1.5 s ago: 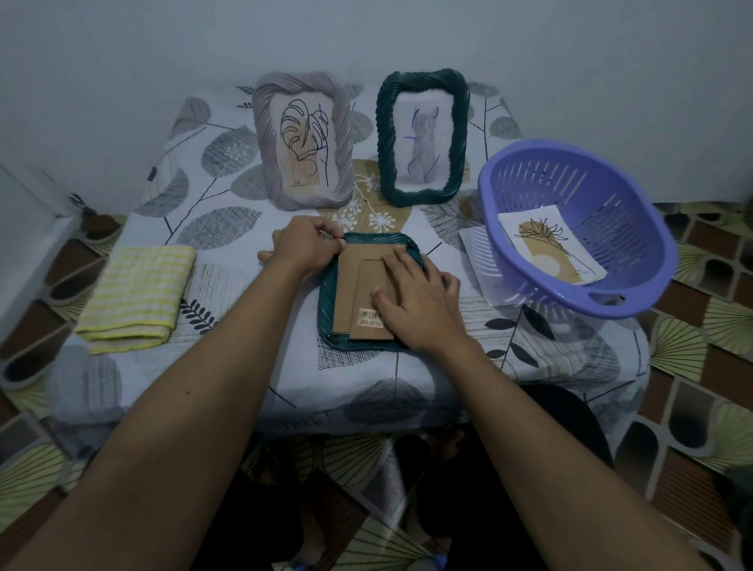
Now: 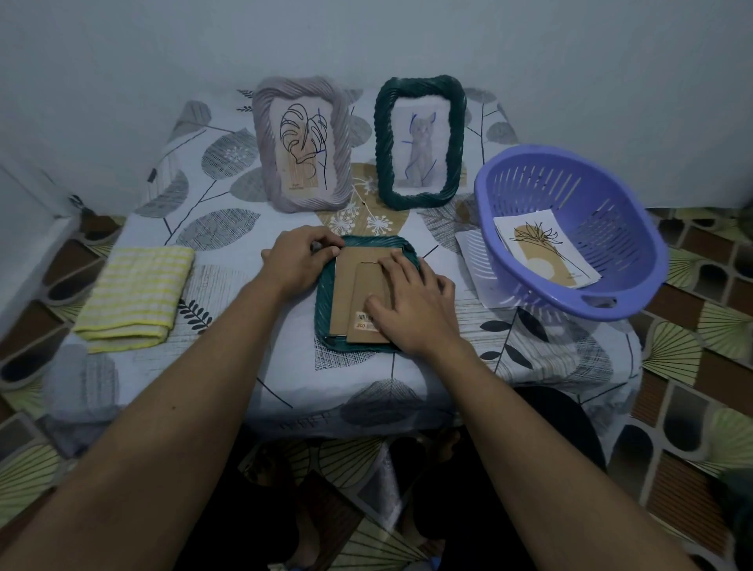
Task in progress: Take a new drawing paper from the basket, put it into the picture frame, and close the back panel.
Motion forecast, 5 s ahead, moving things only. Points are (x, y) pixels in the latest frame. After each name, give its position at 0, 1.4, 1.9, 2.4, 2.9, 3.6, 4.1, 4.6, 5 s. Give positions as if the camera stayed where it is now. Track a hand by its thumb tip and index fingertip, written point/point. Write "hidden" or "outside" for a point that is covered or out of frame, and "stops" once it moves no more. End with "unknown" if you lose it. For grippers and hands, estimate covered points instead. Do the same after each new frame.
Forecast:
left hand: (336, 247)/(342, 244) (371, 293)/(329, 243) (372, 293)/(328, 242) (371, 294)/(329, 243) (371, 294)/(329, 243) (371, 294)/(331, 243) (335, 338)/(340, 304) (342, 340)/(343, 326) (340, 337)/(340, 325)
right hand: (371, 293)/(383, 255) (399, 258)/(410, 240) (399, 259)/(411, 245) (397, 258)/(406, 248) (399, 258)/(406, 245) (380, 286)/(386, 259) stops

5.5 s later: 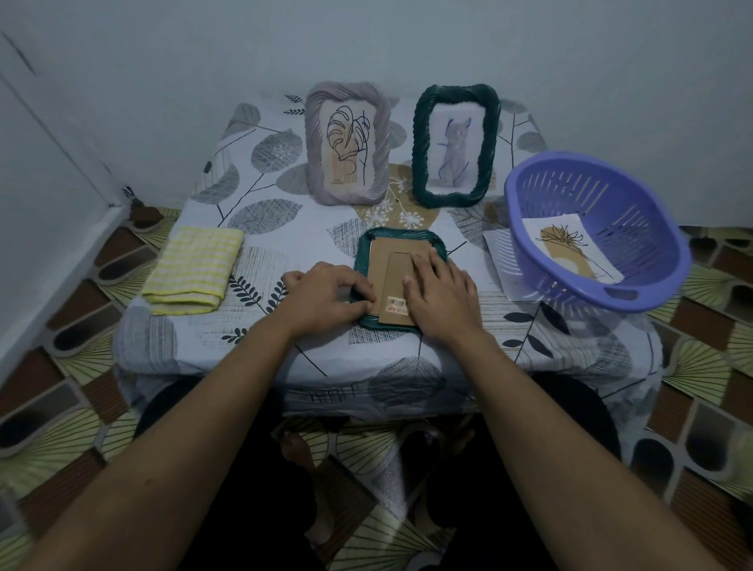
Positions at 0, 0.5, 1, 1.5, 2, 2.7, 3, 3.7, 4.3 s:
left hand: (373, 301)/(372, 296) (389, 278)/(351, 244) (390, 279)/(354, 246) (389, 278)/(353, 246) (390, 278)/(354, 246) (389, 279)/(353, 246) (390, 279)/(354, 246) (391, 280)/(354, 247) (390, 281)/(353, 263)
right hand: (410, 274)/(417, 250) (410, 274)/(417, 250) (419, 287)/(421, 259) (434, 315)/(443, 311) (436, 317)/(434, 318) (436, 317)/(421, 310) (434, 315)/(438, 318) (436, 297)/(431, 289) (414, 286)/(409, 268)

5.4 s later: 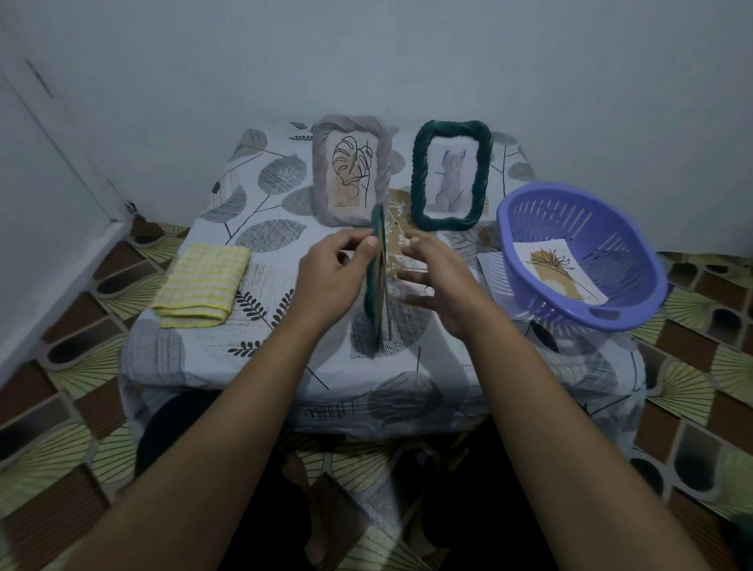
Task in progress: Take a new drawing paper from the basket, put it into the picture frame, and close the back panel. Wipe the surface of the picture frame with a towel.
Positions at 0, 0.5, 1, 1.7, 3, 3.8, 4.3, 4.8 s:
green picture frame with rose drawing: (376, 280) (410, 287) (368, 299) (361, 301) (361, 301) (361, 301) (361, 301) (383, 304)
yellow checked towel: (201, 285) (201, 285) (201, 285) (201, 285) (240, 283) (256, 307) (275, 321) (286, 320)
left hand: (370, 238)/(375, 232) (367, 290)/(362, 286) (336, 295)/(328, 286) (312, 296)/(314, 283) (217, 288)/(214, 254) (217, 239)/(230, 252) (258, 267)/(270, 270) (257, 255)/(275, 268)
right hand: (411, 240)/(400, 234) (437, 259)/(425, 249) (405, 283)/(409, 271) (364, 297)/(360, 269) (253, 227)/(252, 236) (292, 247)/(288, 253) (391, 288)/(428, 284) (407, 277)/(408, 288)

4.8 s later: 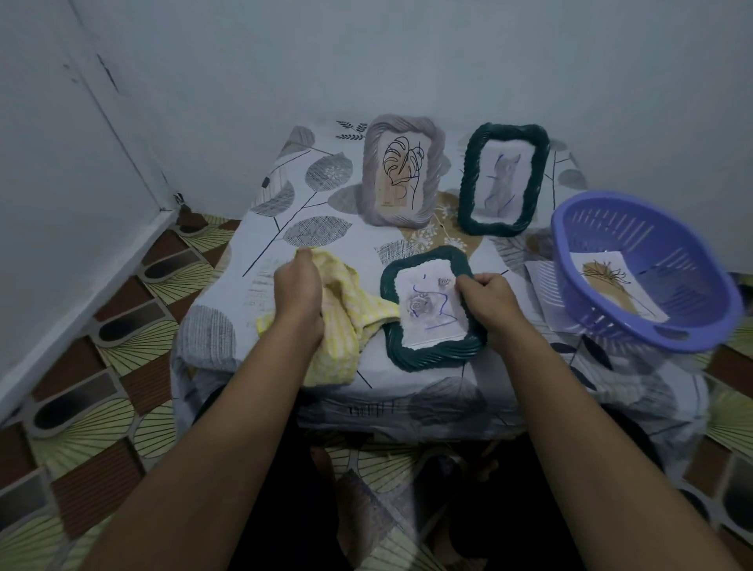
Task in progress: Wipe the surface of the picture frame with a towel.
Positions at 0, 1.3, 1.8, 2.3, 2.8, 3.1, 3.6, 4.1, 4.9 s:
green picture frame with rose drawing: (432, 307) (436, 273) (443, 260) (418, 267) (432, 267) (432, 273) (424, 274) (408, 285) (413, 276)
yellow checked towel: (334, 316) (354, 313) (367, 312) (364, 317) (376, 347) (377, 349) (376, 336) (353, 301) (362, 312)
left hand: (311, 250)/(326, 264) (418, 327)/(431, 285) (431, 323)/(449, 282) (383, 240)/(373, 231) (368, 255)/(395, 281) (392, 280)/(390, 294) (390, 267)/(380, 231) (411, 252)/(408, 206) (410, 249)/(394, 200)
right hand: (456, 281)/(456, 292) (477, 246)/(452, 243) (483, 236)/(458, 233) (462, 246)/(442, 241) (478, 251)/(458, 242) (483, 252)/(454, 246) (468, 251)/(445, 242) (453, 254)/(427, 248) (456, 242)/(439, 234)

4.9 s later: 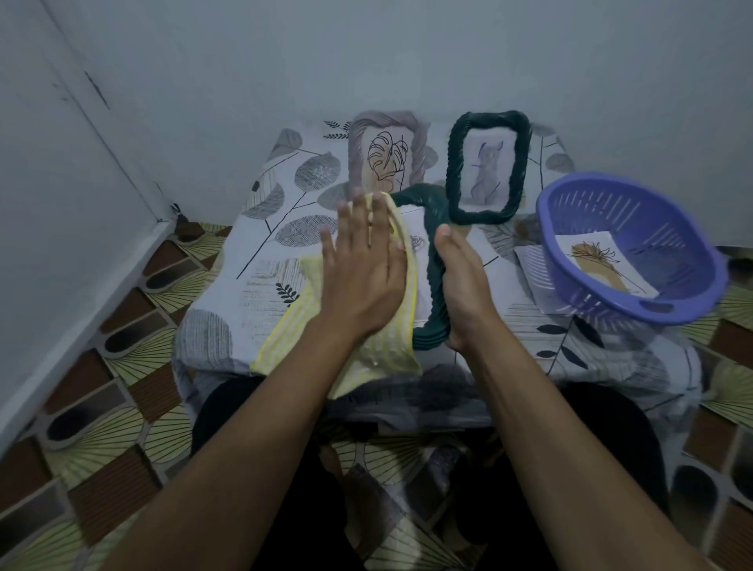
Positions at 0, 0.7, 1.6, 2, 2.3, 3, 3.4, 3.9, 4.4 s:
green picture frame with rose drawing: (398, 266) (400, 268) (395, 279) (399, 273) (392, 283) (399, 277) (410, 308) (387, 258) (391, 274)
yellow checked towel: (351, 304) (374, 298) (371, 320) (372, 323) (368, 307) (367, 319) (352, 330) (365, 311) (366, 312)
left hand: (393, 239)/(375, 193) (355, 210)/(357, 202) (356, 240)/(342, 224) (345, 236)/(351, 228) (340, 207)/(341, 214) (368, 239)/(344, 206) (360, 225)/(342, 270) (330, 228)/(314, 236) (392, 250)/(368, 205)
right hand: (437, 230)/(422, 223) (439, 228)/(425, 224) (436, 239)/(415, 237) (438, 236)/(416, 235) (426, 244)/(406, 242) (430, 235)/(402, 235) (426, 240)/(404, 261) (448, 237)/(429, 228) (458, 246)/(432, 242)

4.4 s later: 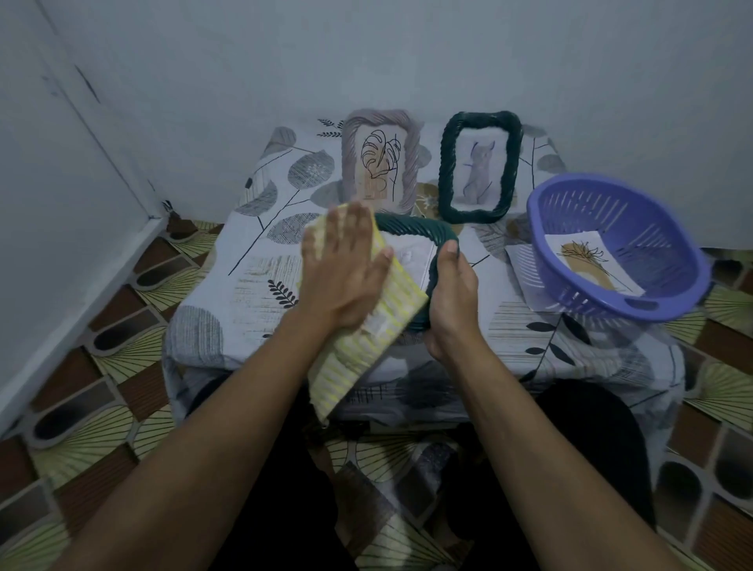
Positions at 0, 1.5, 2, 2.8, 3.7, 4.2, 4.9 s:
green picture frame with rose drawing: (382, 271) (365, 283) (366, 284) (392, 261) (389, 259) (425, 257) (420, 280)
yellow checked towel: (358, 308) (351, 313) (350, 316) (343, 321) (339, 322) (356, 304) (371, 313)
left hand: (384, 247)/(361, 203) (341, 220)/(349, 248) (355, 222)/(364, 223) (346, 257)/(316, 231) (340, 236)/(354, 247) (434, 308)/(426, 260) (450, 320)/(458, 271)
right hand: (449, 243)/(424, 239) (420, 232)/(391, 262) (415, 233)/(386, 267) (461, 230)/(425, 239) (441, 232)/(403, 229) (477, 229)/(433, 223) (462, 248)/(444, 249)

